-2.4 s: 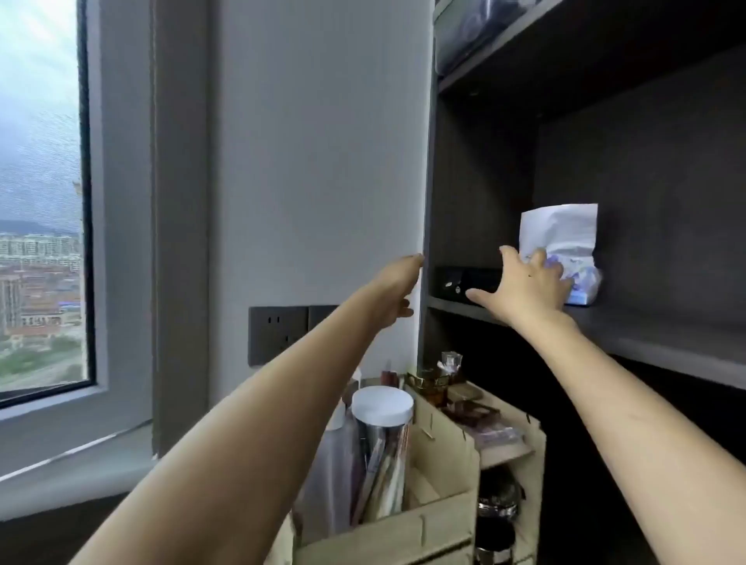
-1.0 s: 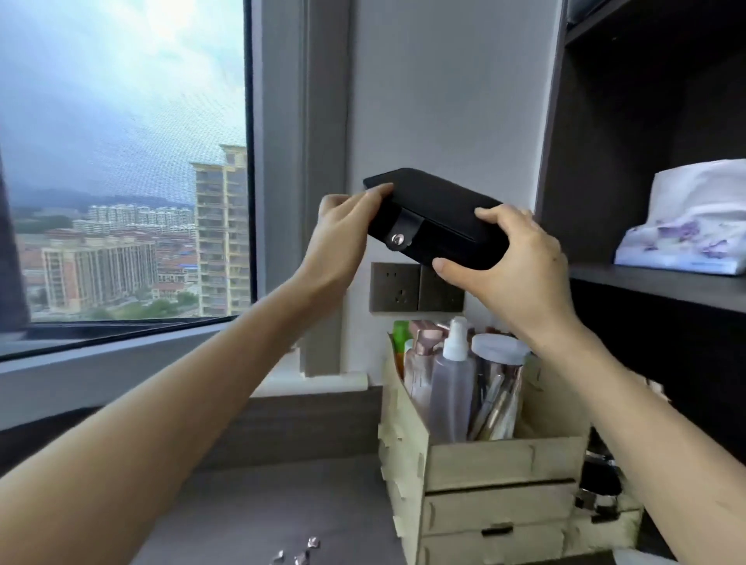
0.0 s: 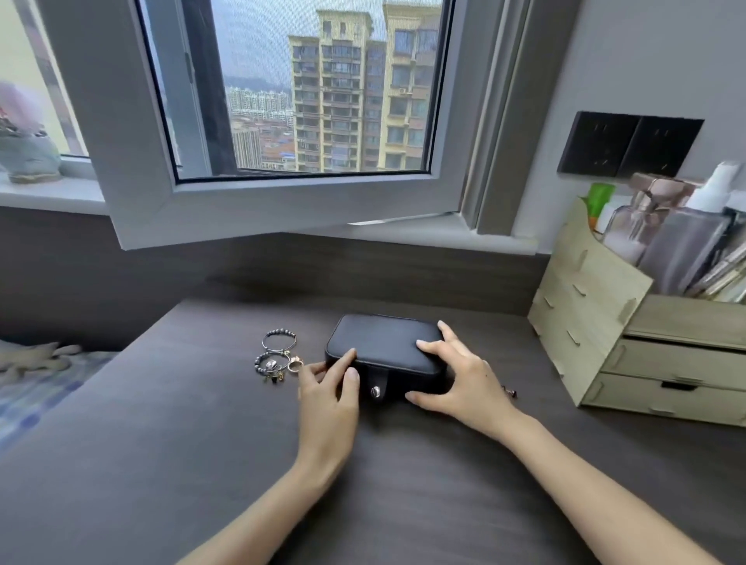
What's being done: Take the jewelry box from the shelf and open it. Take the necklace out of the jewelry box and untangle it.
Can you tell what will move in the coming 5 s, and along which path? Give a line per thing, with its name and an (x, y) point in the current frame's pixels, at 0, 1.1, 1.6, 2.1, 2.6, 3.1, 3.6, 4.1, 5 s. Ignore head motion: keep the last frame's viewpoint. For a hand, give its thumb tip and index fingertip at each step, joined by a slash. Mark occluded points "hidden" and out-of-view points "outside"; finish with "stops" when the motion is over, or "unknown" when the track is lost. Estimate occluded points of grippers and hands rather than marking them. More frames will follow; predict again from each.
black jewelry box: (387, 353) (387, 348) (397, 316) (398, 309) stops
thin silver necklace with gold charm: hidden hidden hidden hidden hidden (399, 286) (358, 379) (323, 431) (298, 419)
left hand: (348, 367)/(357, 345) (357, 284)/(349, 282) (363, 264)/(355, 260) (370, 292)/(373, 291) (361, 295)/(366, 296) (372, 310)/(387, 297) (367, 397)/(369, 404) (323, 421)/(324, 430) (311, 444)/(305, 411)
right hand: (406, 396)/(412, 342) (428, 283)/(435, 289) (431, 260)/(445, 263) (393, 321)/(399, 316) (398, 325)/(402, 325) (403, 293)/(409, 309) (368, 393)/(373, 402) (347, 414)/(346, 420) (319, 427)/(347, 413)

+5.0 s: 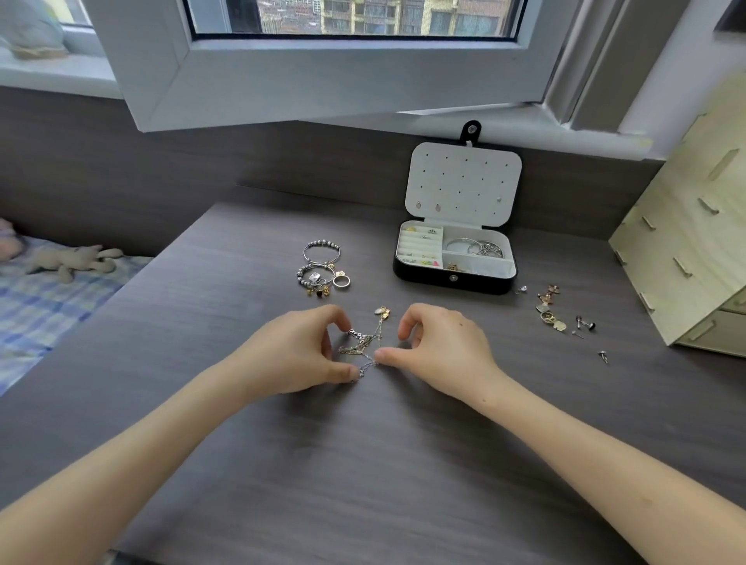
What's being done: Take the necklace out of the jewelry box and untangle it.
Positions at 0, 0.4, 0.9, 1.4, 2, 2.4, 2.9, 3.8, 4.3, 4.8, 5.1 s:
thin silver necklace with gold charm: (361, 343) (366, 348) (368, 345) (396, 349) stops
tangled silver necklace with silver pendant: hidden hidden hidden hidden (479, 252) (503, 214) (516, 305) (471, 357) (475, 359) (470, 355) (478, 359)
left hand: (361, 364)/(354, 330) (355, 322)/(363, 301) (340, 303)/(344, 277) (438, 246)/(459, 245) (446, 222)/(466, 226) (463, 219)/(493, 212) (501, 311)/(519, 295) (453, 318)/(452, 308) (397, 361)/(458, 365) (366, 345)/(421, 360) (392, 293)/(434, 305)
right hand: (370, 347)/(401, 335) (383, 375)/(412, 354) (407, 381)/(425, 362) (505, 240)/(498, 243) (481, 251)/(493, 247) (503, 208)/(507, 218) (519, 297)/(518, 304) (476, 312)/(478, 303) (493, 378)/(518, 375) (531, 369)/(543, 370) (527, 298)/(528, 306)

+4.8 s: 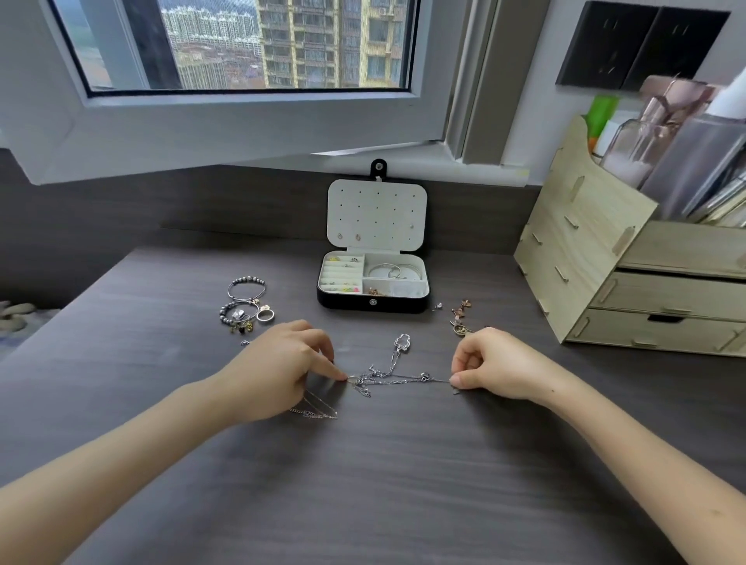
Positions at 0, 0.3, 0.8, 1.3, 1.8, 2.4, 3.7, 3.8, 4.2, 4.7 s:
gold chain necklace: hidden hidden hidden (402, 269) (414, 250) (497, 274) (515, 386) (506, 390) stops
left hand: (287, 376)/(344, 384) (310, 322)/(353, 329) (359, 272)/(381, 262) (352, 270)/(378, 262) (396, 263)/(409, 245) (471, 287)/(476, 294) (471, 344)/(486, 339) (455, 339)/(469, 332) (339, 278)/(358, 277) (328, 268)/(349, 272)
right hand: (446, 380)/(454, 379) (434, 314)/(435, 321) (400, 275)/(405, 274) (397, 271)/(413, 273) (419, 219)/(421, 233) (487, 253)/(497, 259) (538, 343)/(537, 342) (525, 334)/(522, 336) (433, 286)/(425, 293) (369, 290)/(365, 287)

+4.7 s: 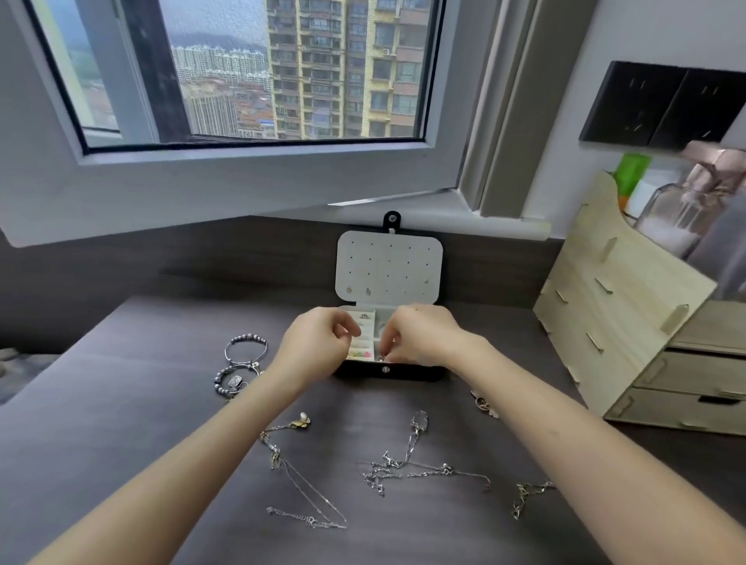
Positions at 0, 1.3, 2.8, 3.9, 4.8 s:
tangled necklace with rose-gold pendants: (385, 355) (391, 348) outside (153, 553) (184, 543)
left hand: (336, 330)/(360, 336) (347, 333)/(363, 338) (238, 533)/(234, 553) (190, 500)/(146, 520) (194, 426)/(169, 443)
right hand: (381, 353)/(376, 348) (390, 327)/(392, 334) (248, 535)/(251, 559) (190, 510)/(209, 507) (254, 542)/(239, 545)

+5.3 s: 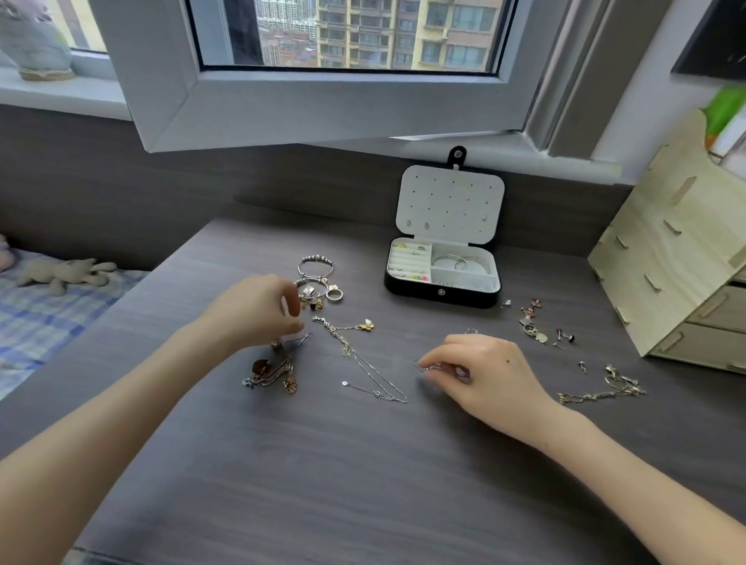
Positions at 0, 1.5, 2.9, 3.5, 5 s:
tangled silver necklace with silver pendant: (443, 368) (443, 368) (456, 391) (449, 382) (446, 358)
tangled necklace with rose-gold pendants: (274, 367) (312, 346) stops
left hand: (304, 318)/(296, 313) (433, 287)/(457, 283) (444, 362)/(441, 368) (431, 337)/(430, 351) (416, 313)/(416, 326)
right hand: (423, 370)/(420, 369) (513, 285)/(494, 283) (450, 358)/(456, 363) (455, 361)/(458, 350) (479, 327)/(486, 329)

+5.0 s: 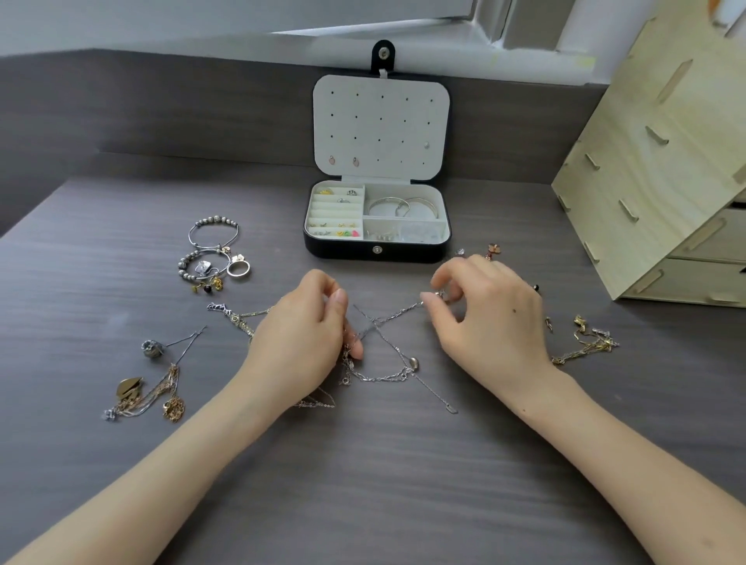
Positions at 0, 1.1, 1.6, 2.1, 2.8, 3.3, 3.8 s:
tangled silver necklace with silver pendant: (385, 338) (393, 328) (394, 302) (387, 288) (393, 332) (391, 326) (382, 323)
left hand: (342, 285)/(342, 304) (377, 284)/(374, 307) (380, 276)/(376, 295) (368, 269)/(365, 285) (355, 295)/(380, 296) (354, 288)/(379, 285) (324, 277)/(373, 268)
right hand: (423, 293)/(433, 294) (406, 301)/(418, 322) (418, 280)/(420, 305) (421, 299)/(419, 312) (411, 372)/(393, 382) (405, 330)/(401, 323) (426, 323)/(399, 338)

